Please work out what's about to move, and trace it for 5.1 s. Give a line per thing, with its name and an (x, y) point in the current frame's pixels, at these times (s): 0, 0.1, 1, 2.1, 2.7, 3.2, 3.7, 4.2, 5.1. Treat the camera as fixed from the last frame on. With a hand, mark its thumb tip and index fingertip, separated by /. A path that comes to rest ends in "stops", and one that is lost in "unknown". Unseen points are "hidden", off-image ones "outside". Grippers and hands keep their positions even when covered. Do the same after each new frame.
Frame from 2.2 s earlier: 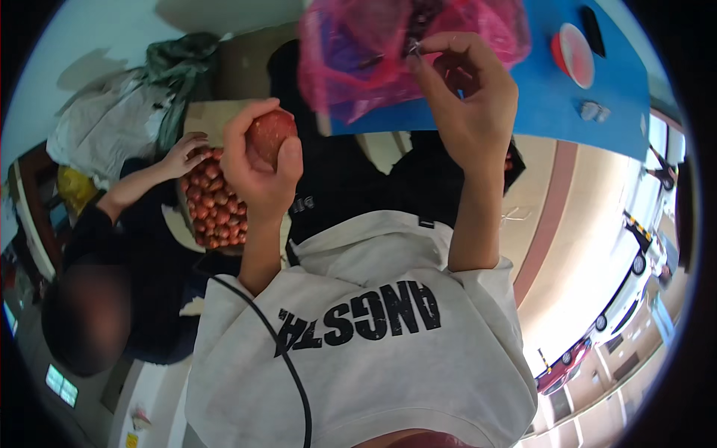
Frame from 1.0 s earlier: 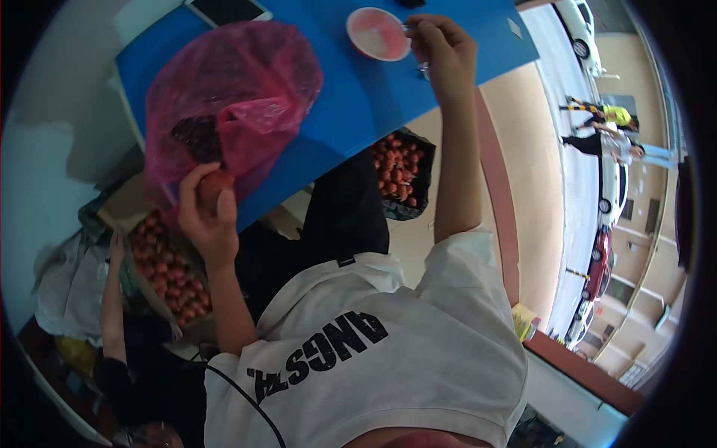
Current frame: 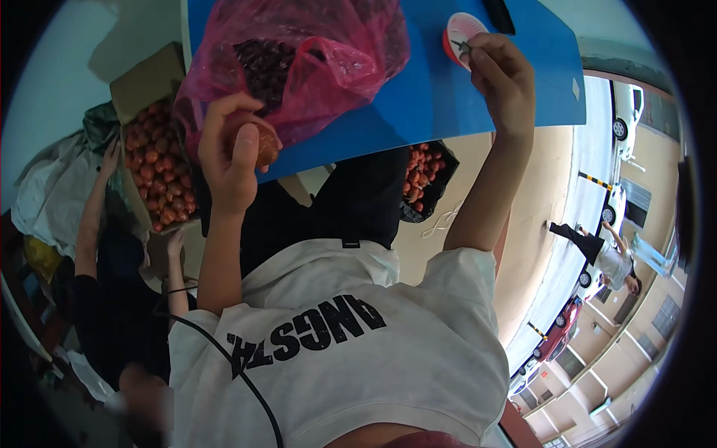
red speckled artificial fruit: (257, 142) (265, 132) (315, 107) (298, 135) (425, 187) hidden hidden hidden hidden
small dark stem: (462, 47) (448, 58) (350, 113) (308, 144) (441, 194) hidden hidden hidden hidden
red speckled artificial fruit: hidden hidden hidden hidden hidden hidden (149, 191) (248, 195) (268, 167)
small dark stem: hidden hidden hidden hidden hidden hidden hidden (346, 104) (488, 62)
left hand: (249, 127)/(256, 108) (262, 114)/(274, 104) (302, 78)/(315, 91) (284, 108)/(286, 119) (127, 208)/(138, 197) (188, 185)/(175, 182) (161, 182)/(140, 177) (264, 208)/(217, 169) (293, 172)/(276, 141)
right hand: (472, 53)/(465, 40) (464, 62)/(460, 52) (359, 110)/(354, 102) (307, 134)/(310, 132) (441, 188)/(443, 189) (446, 186)/(445, 179) (324, 99)/(324, 83) (356, 108)/(358, 92) (498, 68)/(498, 70)

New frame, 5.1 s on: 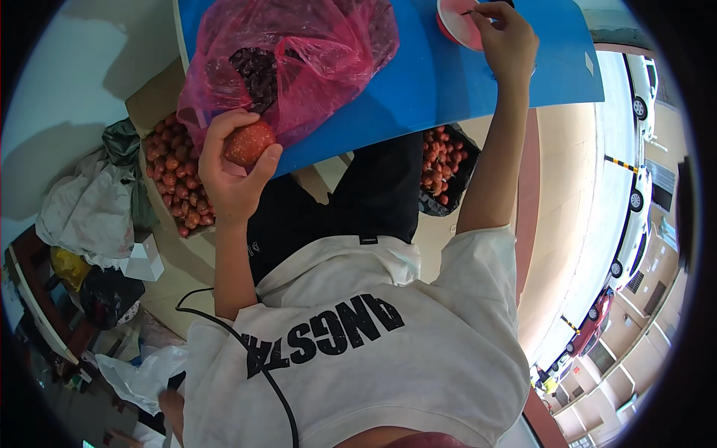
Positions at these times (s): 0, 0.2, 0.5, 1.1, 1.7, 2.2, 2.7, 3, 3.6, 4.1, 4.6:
red speckled artificial fruit: (249, 143) (247, 138) (258, 120) (271, 133) (266, 138) (261, 141) (286, 124) (283, 123) (374, 133) (435, 164) hidden
small dark stem: (468, 12) (444, 16) (350, 73) (312, 109) (296, 120) (288, 124) (324, 110) hidden hidden hidden hidden
left hand: (277, 148)/(252, 116) (278, 147)/(244, 111) (282, 140)/(266, 95) (286, 137)/(290, 115) (283, 135)/(279, 121) (279, 138)/(276, 125) (298, 129)/(291, 127) (296, 128)/(288, 129) (155, 263)/(148, 250) (209, 205)/(204, 204) (212, 206)/(204, 205)
right hand: (479, 16)/(481, 19) (456, 20)/(459, 12) (363, 74)/(363, 62) (322, 111)/(322, 97) (302, 123)/(306, 111) (296, 125)/(299, 118) (328, 108)/(332, 103) (319, 108)/(324, 105) (399, 139)/(398, 133) (451, 173)/(449, 166) (429, 144)/(425, 133)

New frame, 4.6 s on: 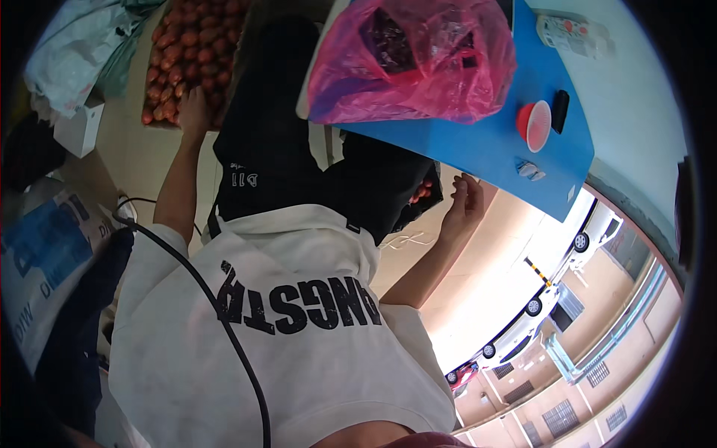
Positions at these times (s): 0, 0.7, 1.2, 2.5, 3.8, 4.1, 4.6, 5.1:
red speckled artificial fruit: hidden hidden (257, 92) (370, 101) (362, 80) (360, 79) (358, 79) (357, 85)
small dark stem: hidden hidden (484, 93) (454, 118) (405, 100) (397, 97) (385, 95) (379, 99)
left hand: (209, 99)/(202, 93) (227, 123)/(227, 116) (256, 81)/(274, 72) (377, 69)/(387, 79) (359, 38)/(379, 54) (351, 37)/(376, 56) (352, 37)/(373, 64) (364, 50)/(371, 71)
right hand: (459, 189)/(461, 181) (438, 79)/(448, 73) (486, 105)/(488, 97) (464, 119)/(461, 112) (420, 102)/(412, 95) (410, 100)/(402, 93) (392, 101)/(389, 102) (384, 106)/(382, 108)

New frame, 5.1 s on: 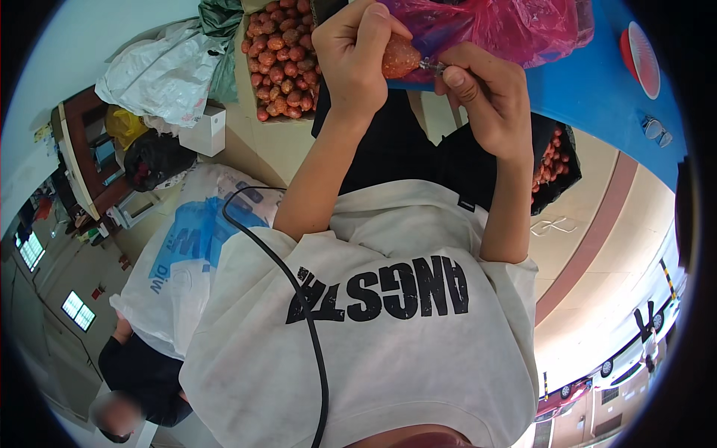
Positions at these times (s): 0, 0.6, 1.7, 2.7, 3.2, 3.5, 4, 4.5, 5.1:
red speckled artificial fruit: (395, 57) (404, 66) (404, 64) (406, 65) (410, 65) (413, 66) (413, 62) (532, 154) hidden
left hand: (376, 11)/(411, 34) (401, 16)/(408, 45) (395, 11)/(413, 42) (404, 17)/(411, 45) (405, 18)/(410, 47) (406, 18)/(408, 46) (407, 19)/(415, 45) (257, 74)/(271, 64) (307, 95)/(298, 84)
right hand: (442, 74)/(442, 79) (438, 82)/(439, 85) (439, 78)/(440, 80) (442, 76)/(437, 77) (435, 71)/(434, 73) (435, 70)/(433, 72) (436, 71)/(431, 71) (551, 173)/(544, 169) (583, 168)/(578, 164)

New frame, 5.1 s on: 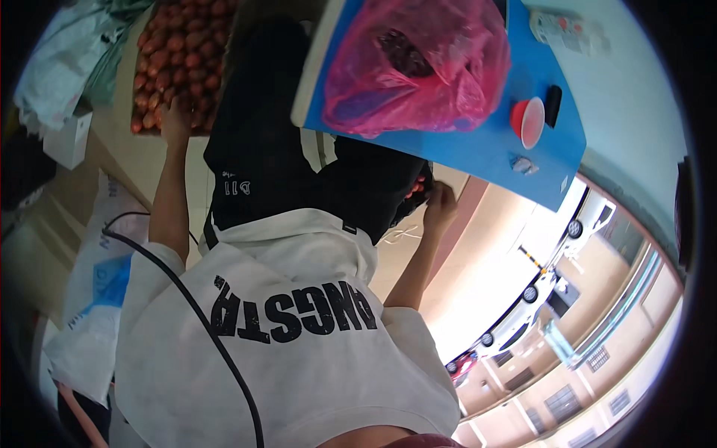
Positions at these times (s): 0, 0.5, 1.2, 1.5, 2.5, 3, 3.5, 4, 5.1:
red speckled artificial fruit: hidden (196, 78) (376, 89) (348, 98) (283, 95) (272, 85) (295, 63) (306, 62) (276, 62)
small dark stem: hidden hidden hidden hidden (511, 111) (503, 103) (474, 103) (360, 75) (307, 77)
left hand: (187, 111)/(181, 97) (206, 79)/(196, 64) (372, 112)/(380, 60) (356, 121)/(357, 74) (291, 109)/(293, 69) (280, 99)/(284, 58) (289, 63)/(307, 35) (303, 35)/(329, 48) (284, 47)/(297, 55)
right hand: (446, 184)/(440, 181) (428, 81)/(436, 63) (401, 78)/(411, 64) (383, 83)/(390, 69) (517, 117)/(517, 109) (509, 106)/(510, 101) (477, 107)/(482, 98) (370, 74)/(372, 79) (312, 72)/(317, 78)

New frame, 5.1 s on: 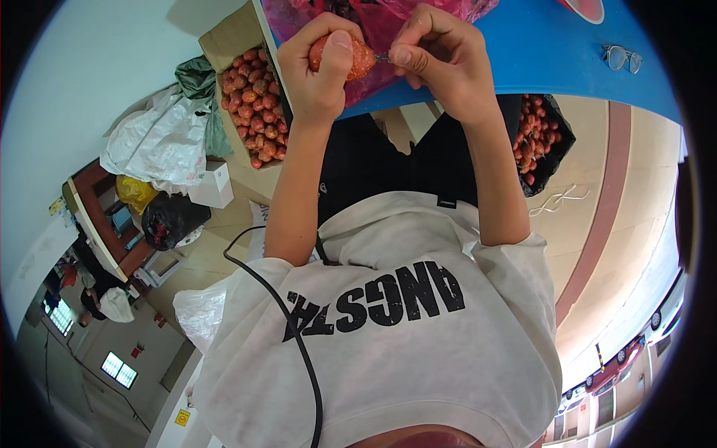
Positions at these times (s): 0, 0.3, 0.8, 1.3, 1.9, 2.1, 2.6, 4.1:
red speckled artificial fruit: (345, 57) (345, 55) (431, 53) hidden hidden hidden hidden hidden
small dark stem: (383, 57) (377, 56) (464, 62) hidden hidden hidden hidden hidden
red speckled artificial fruit: hidden hidden hidden hidden hidden hidden (271, 102) (399, 5)
left hand: (341, 40)/(362, 41) (347, 37)/(365, 43) (364, 52)/(374, 39) (267, 107)/(261, 105) (285, 132)/(271, 125) (275, 131)/(263, 125) (267, 108)/(265, 93) outside
right hand: (385, 51)/(394, 53) (371, 51)/(386, 54) (467, 60)/(473, 54) (578, 142)/(576, 140) (596, 105)/(593, 96) (507, 22)/(503, 5) outside outside

